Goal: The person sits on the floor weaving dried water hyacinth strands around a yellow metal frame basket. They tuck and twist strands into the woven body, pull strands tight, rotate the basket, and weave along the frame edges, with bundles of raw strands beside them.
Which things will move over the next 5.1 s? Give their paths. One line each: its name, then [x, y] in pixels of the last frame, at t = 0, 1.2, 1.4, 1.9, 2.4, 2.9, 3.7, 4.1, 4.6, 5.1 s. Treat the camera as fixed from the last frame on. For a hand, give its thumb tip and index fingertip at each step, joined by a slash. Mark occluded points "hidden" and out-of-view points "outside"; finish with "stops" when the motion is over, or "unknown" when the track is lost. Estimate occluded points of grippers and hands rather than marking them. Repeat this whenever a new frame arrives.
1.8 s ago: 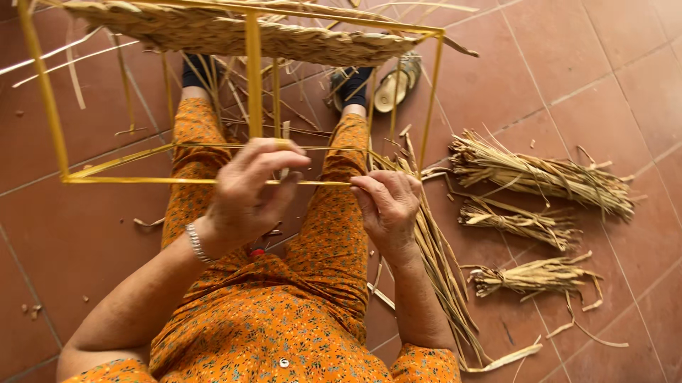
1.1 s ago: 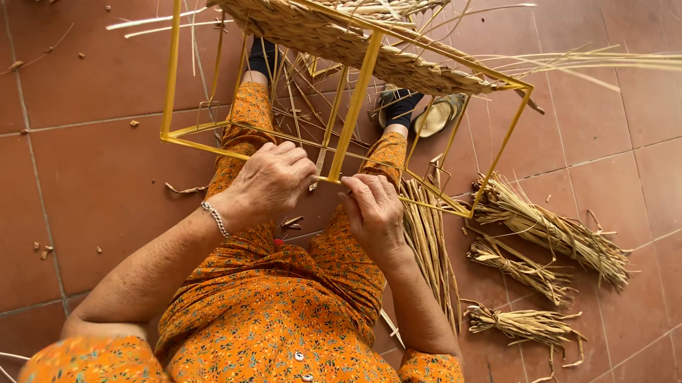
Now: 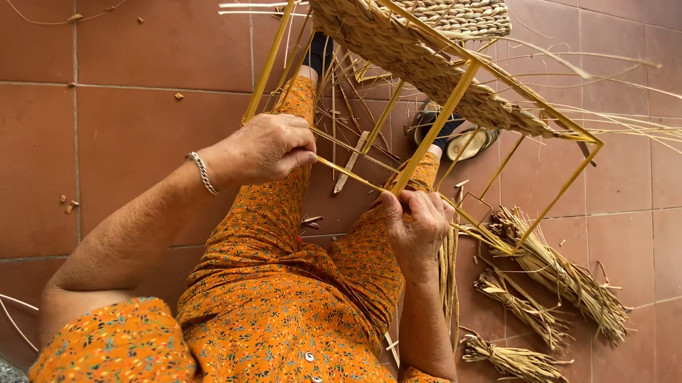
yellow metal frame basket with woven panel: [432, 85] [424, 72] [426, 66] [427, 62] [432, 66] [429, 62] [435, 71] [449, 84] [443, 83] [441, 81]
left hand: [315, 160]/[310, 154] [251, 86]/[265, 85] [259, 87]/[281, 93] [265, 89]/[262, 85] [281, 24]/[298, 37] outside [379, 88]/[380, 77] [459, 109]/[450, 108] [453, 101]/[443, 102] [455, 109]/[449, 113]
right hand: [385, 193]/[399, 194] [329, 162]/[339, 165] [330, 161]/[340, 165] [329, 162]/[339, 166] [329, 165]/[337, 168] [326, 166]/[334, 168] [334, 175]/[341, 167] [330, 182]/[341, 174] [377, 194]/[386, 190] [417, 152]/[414, 145]

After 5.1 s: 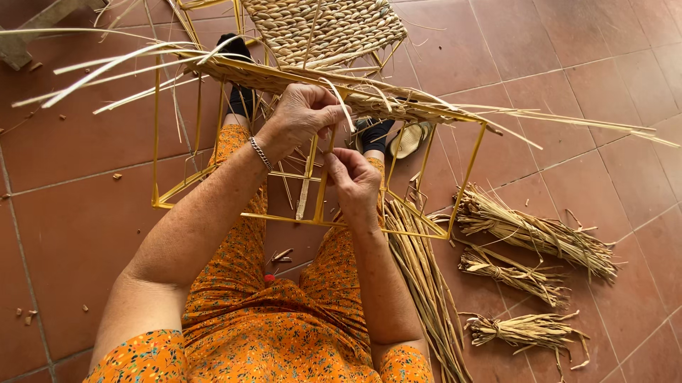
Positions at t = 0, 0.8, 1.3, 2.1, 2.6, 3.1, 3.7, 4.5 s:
left hand: [345, 110]/[343, 115] [348, 108]/[345, 106] [329, 167]/[322, 154] [317, 193]/[312, 183] [312, 219]/[316, 207] [318, 212]/[310, 213] [323, 211]/[311, 213] [323, 213]/[317, 209]
right hand: [329, 157]/[326, 152] [322, 199]/[316, 184] [322, 198]/[321, 189] [321, 217]/[325, 207] [324, 217]/[328, 211] [328, 202]/[323, 192] [323, 191]/[324, 183] [349, 108]/[336, 108]

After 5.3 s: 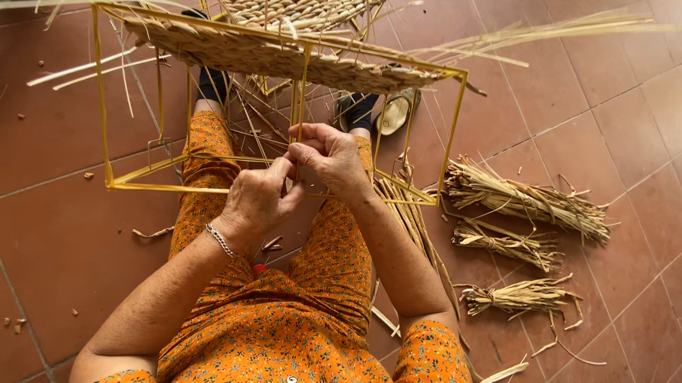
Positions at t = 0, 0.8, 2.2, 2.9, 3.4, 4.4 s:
yellow metal frame basket with woven panel: [290, 66] [304, 65] [283, 48] outside outside [301, 88]
left hand: [303, 180]/[291, 171] [305, 176]/[293, 174] [212, 143]/[195, 153] outside [20, 95]/[101, 121] [150, 158]/[195, 169]
right hand: [293, 146]/[290, 130] [305, 160]/[310, 138] [343, 149]/[341, 148] [509, 114]/[496, 116] [403, 149]/[396, 168] [437, 202]/[443, 187]

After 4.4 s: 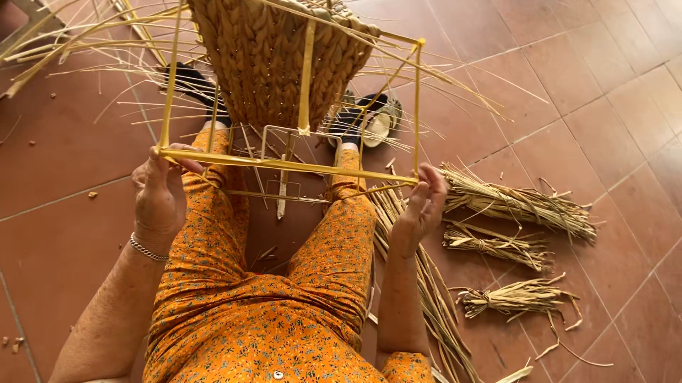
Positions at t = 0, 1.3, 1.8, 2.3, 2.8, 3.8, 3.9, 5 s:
yellow metal frame basket with woven panel: [286, 85] [285, 78] [282, 87] [280, 83] [270, 89] [266, 79] [267, 79] [271, 82]
left hand: [152, 151]/[192, 163] [305, 184]/[312, 166] [318, 197]/[307, 194] [319, 218]/[332, 198] [328, 244]/[320, 238] [336, 242]/[321, 243] [336, 246]/[319, 248] [319, 230]/[320, 226]
right hand: [416, 184]/[419, 170] [364, 174]/[357, 160] [360, 209]/[353, 197] [372, 212]/[361, 200] [424, 179]/[404, 170] [429, 116]/[405, 109] [428, 113]/[411, 112] [406, 191]/[395, 187]

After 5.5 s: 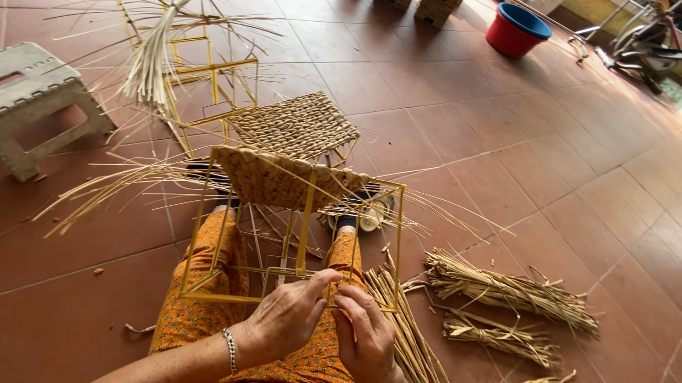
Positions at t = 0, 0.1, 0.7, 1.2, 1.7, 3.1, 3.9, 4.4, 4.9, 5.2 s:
left hand: [324, 301]/[334, 276] [323, 306]/[334, 277] [283, 317]/[294, 300] [296, 318]/[293, 311] [290, 314]/[294, 298] [250, 328]/[257, 311] [295, 241]/[297, 223] [314, 209]/[320, 203] [316, 196]/[326, 195] [309, 236]/[308, 216]
right hand: [336, 309]/[340, 298] [332, 310]/[338, 299] [317, 314]/[321, 306] [311, 310]/[320, 307] [299, 311]/[302, 293] [267, 317]/[271, 308] [259, 310]/[268, 308] stops

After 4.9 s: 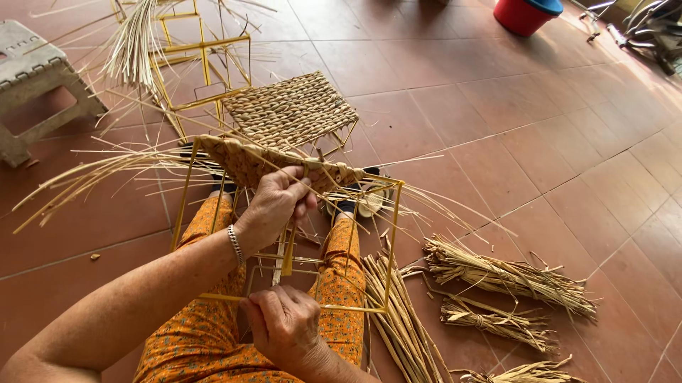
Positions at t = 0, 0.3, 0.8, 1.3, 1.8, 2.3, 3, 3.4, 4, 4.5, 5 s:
left hand: [308, 182]/[318, 181] [300, 224]/[299, 203] [297, 247]/[293, 238] [300, 254]/[287, 260] [301, 252]/[286, 260] [274, 242]/[270, 232] [194, 171]/[209, 177] [189, 218]/[204, 224] [219, 271]/[220, 257] [224, 276]/[229, 272] [242, 276]/[227, 275]
right hand: [244, 301]/[257, 301] [247, 300]/[259, 300] [248, 299]/[258, 296] [253, 295]/[261, 291] [255, 293]/[265, 293] [258, 282]/[268, 283] [256, 275]/[265, 276] [260, 271]/[268, 271] [263, 268]/[256, 256] [255, 273]/[251, 264] [243, 270]/[255, 272]

